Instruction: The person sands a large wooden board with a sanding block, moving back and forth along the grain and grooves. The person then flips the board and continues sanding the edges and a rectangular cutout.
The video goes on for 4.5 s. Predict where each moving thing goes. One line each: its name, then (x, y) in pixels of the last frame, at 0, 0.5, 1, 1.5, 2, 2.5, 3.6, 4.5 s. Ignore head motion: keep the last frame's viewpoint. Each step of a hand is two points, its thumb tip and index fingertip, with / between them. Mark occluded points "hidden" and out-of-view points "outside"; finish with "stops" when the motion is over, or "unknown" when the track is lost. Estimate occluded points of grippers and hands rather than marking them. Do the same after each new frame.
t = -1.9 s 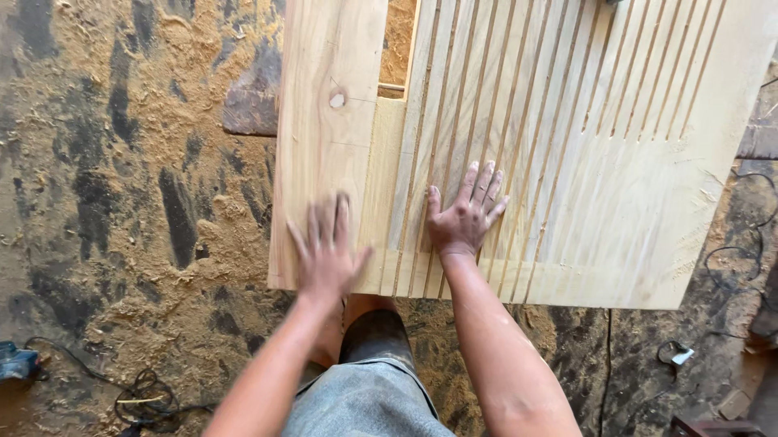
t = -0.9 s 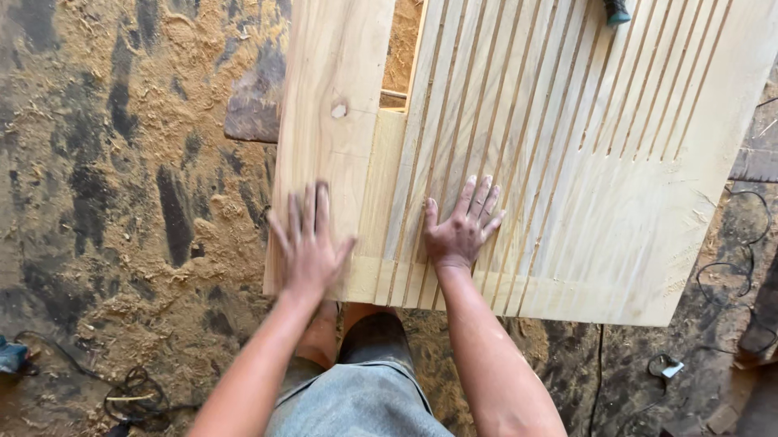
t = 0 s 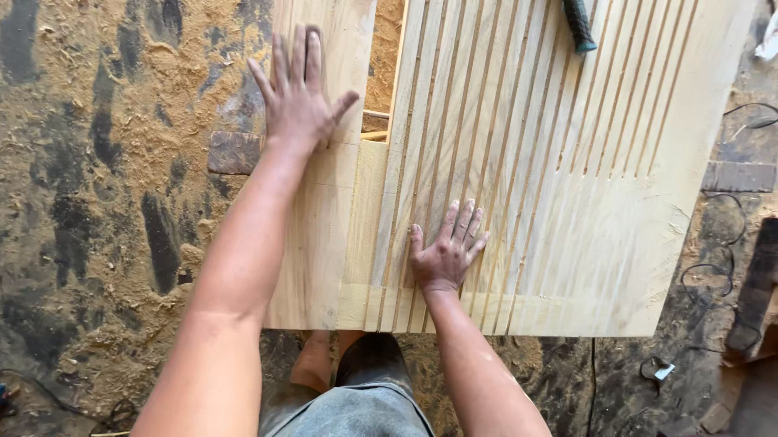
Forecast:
small dark reddish-brown sanding block: (312, 40) (310, 61) (308, 110) (316, 121) (316, 175) (333, 258) (358, 259) (366, 225)
left hand: (359, 93)/(309, 37) (359, 113)/(307, 55) (351, 152)/(309, 94) (362, 166)/(317, 108) (356, 217)/(319, 162) (365, 296)/(331, 252) (270, 209)/(271, 232) (273, 210)/(264, 229)
right hand: (418, 225)/(459, 204) (418, 227)/(459, 207) (418, 227)/(460, 205) (418, 225)/(459, 203) (419, 224)/(460, 203) (417, 226)/(458, 204) (404, 233)/(444, 207) (313, 278)/(352, 232)

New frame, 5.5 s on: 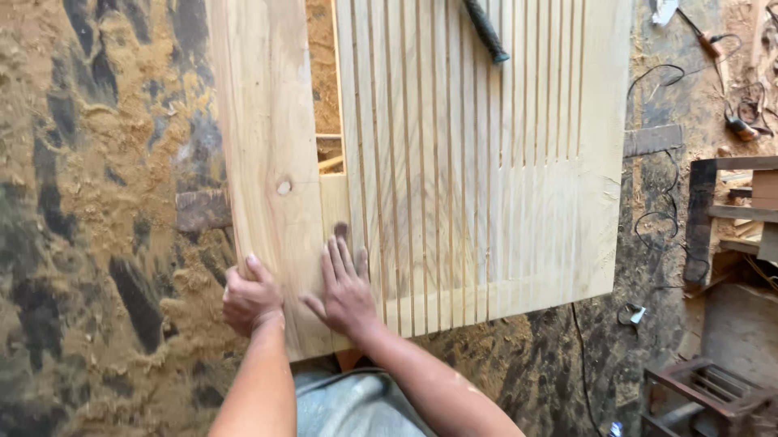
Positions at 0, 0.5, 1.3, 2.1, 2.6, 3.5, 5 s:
small dark reddish-brown sanding block: (342, 238) (335, 202) (334, 208) (366, 201) (365, 200) (362, 83) (315, 149)
left hand: (251, 247)/(240, 262) (251, 256)/(247, 275) (255, 254)/(251, 275) (253, 254)/(245, 270) (251, 255)/(244, 269) (249, 251)/(242, 263) (218, 223)/(203, 233)
right hand: (299, 292)/(328, 243) (294, 253)/(325, 207) (328, 230)/(347, 214) (364, 204)/(372, 211) (362, 199)/(368, 206) (355, 90)/(363, 97) (311, 153)/(322, 143)

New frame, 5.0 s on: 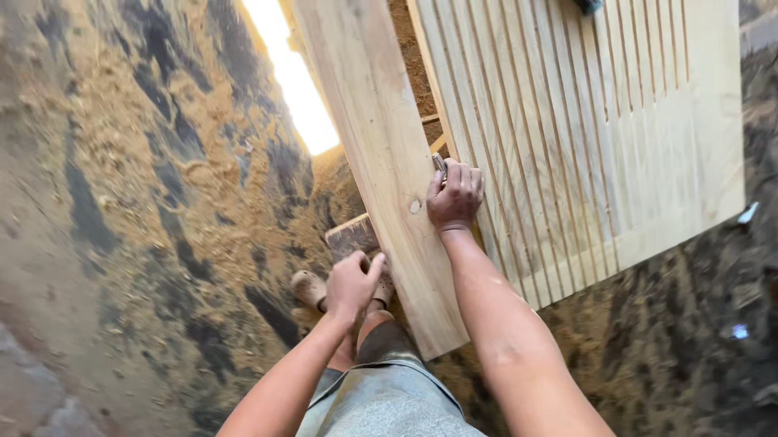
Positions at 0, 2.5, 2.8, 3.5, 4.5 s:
small dark reddish-brown sanding block: (440, 169) (447, 95) (445, 105) (441, 126) (438, 127)
right hand: (439, 174)/(447, 162) (423, 103)/(430, 87) (439, 94)/(440, 77) (440, 133)/(430, 121) (438, 132)/(426, 121)

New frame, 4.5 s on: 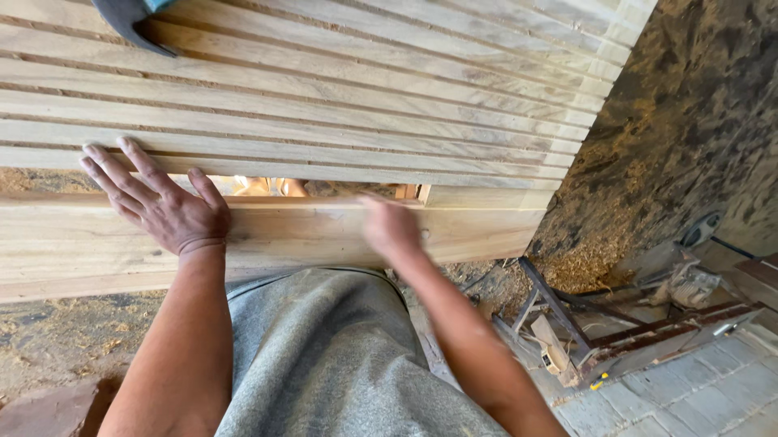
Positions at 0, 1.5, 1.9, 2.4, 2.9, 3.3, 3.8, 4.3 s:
small dark reddish-brown sanding block: (368, 202) (293, 198) (310, 196) (325, 198) (290, 197) (381, 202) (376, 204) (342, 201)
left hand: (187, 170)/(122, 141) (194, 167)/(120, 137) (193, 168)/(121, 136) (195, 170)/(123, 143) (194, 166)/(120, 140) (196, 172)/(123, 143) (198, 173)/(128, 141) (104, 182)/(95, 185)
right hand: (375, 212)/(356, 206) (315, 216)/(298, 203) (332, 212)/(322, 210) (351, 214)/(336, 209) (314, 213)/(301, 211) (380, 215)/(373, 204) (373, 212)/(364, 206) (339, 213)/(330, 205)

